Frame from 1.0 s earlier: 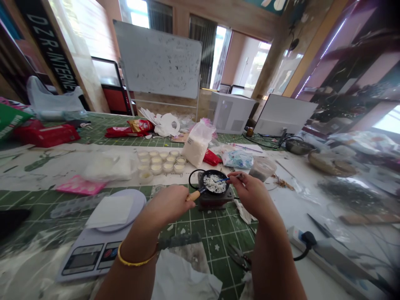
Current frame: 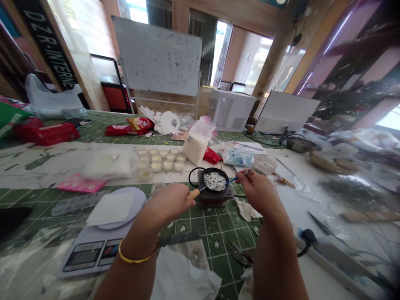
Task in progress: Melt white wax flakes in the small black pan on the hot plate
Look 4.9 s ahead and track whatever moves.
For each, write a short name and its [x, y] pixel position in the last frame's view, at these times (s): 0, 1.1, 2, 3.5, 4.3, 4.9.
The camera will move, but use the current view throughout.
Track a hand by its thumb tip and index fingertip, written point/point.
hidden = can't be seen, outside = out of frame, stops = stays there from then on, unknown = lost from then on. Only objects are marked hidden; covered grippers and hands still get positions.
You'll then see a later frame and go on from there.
blue metal stirring spoon: [233, 179] [230, 180] [227, 178] stops
right hand: [239, 174]/[236, 178] [238, 175]/[235, 178] [233, 175]/[229, 176] [234, 175]/[229, 177] [231, 174]/[227, 175] [229, 174]/[225, 175]

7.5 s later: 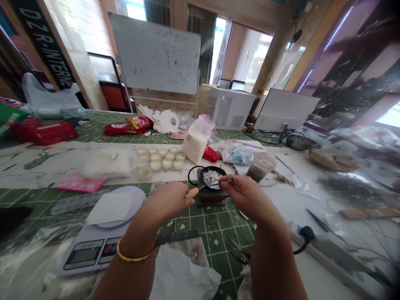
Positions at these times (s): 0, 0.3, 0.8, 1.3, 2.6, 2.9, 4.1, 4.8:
blue metal stirring spoon: [216, 182] [232, 175] [232, 176] [222, 181] [230, 173] [226, 174] [224, 177] [222, 178]
right hand: [226, 181]/[220, 182] [239, 173]/[235, 174] [239, 173]/[236, 176] [232, 176]/[228, 179] [236, 171]/[232, 172] [231, 172]/[226, 173] stops

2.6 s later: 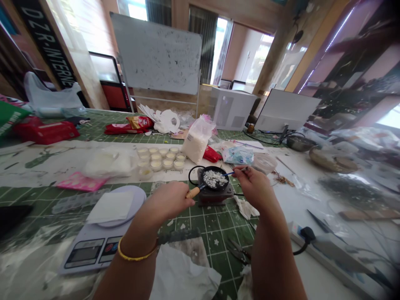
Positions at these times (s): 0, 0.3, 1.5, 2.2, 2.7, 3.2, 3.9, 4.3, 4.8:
blue metal stirring spoon: [231, 173] [227, 174] [224, 177] [222, 178] [222, 181] [227, 175] [232, 172] [223, 176] [224, 174]
right hand: [237, 171]/[232, 172] [232, 173]/[227, 173] [233, 173]/[228, 175] [230, 174]/[226, 175] [230, 175]/[226, 177] [232, 174]/[228, 175] [237, 170]/[233, 171] [228, 175]/[223, 176] [229, 175]/[225, 176]

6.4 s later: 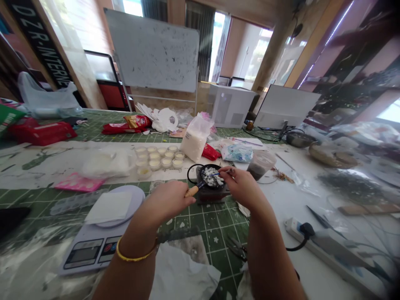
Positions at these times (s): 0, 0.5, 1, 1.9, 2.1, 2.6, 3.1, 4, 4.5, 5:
blue metal stirring spoon: [217, 172] [221, 178] [225, 168] [222, 176] [216, 175] [225, 181] [221, 170] [225, 177] [220, 175] [233, 177]
right hand: [227, 174]/[222, 175] [227, 174]/[222, 176] [231, 170]/[227, 170] [227, 175]/[223, 176] [226, 174]/[221, 175] [228, 175]/[224, 178] [228, 171]/[223, 170] [228, 174]/[224, 176] [230, 173]/[226, 177] [238, 172]/[235, 177]

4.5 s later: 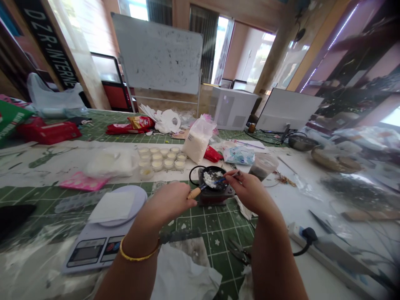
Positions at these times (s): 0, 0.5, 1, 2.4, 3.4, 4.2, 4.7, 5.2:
blue metal stirring spoon: [223, 177] [235, 179] [219, 183] [223, 181] [219, 177] [230, 175] [218, 181] [224, 176]
right hand: [232, 175]/[228, 179] [240, 175]/[237, 180] [230, 182]/[223, 183] [228, 178]/[224, 180] [228, 178]/[222, 178] [231, 175]/[228, 178] [226, 178]/[222, 180] [229, 177]/[225, 179]

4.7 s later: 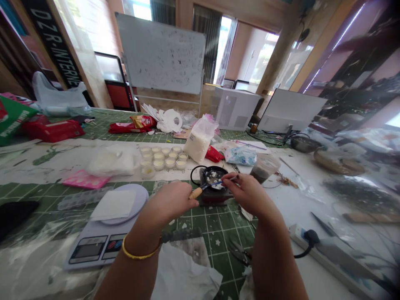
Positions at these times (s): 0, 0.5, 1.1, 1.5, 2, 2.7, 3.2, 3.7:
blue metal stirring spoon: [220, 181] [226, 176] [216, 178] [220, 174] [226, 184] [224, 183] [218, 175] [228, 184]

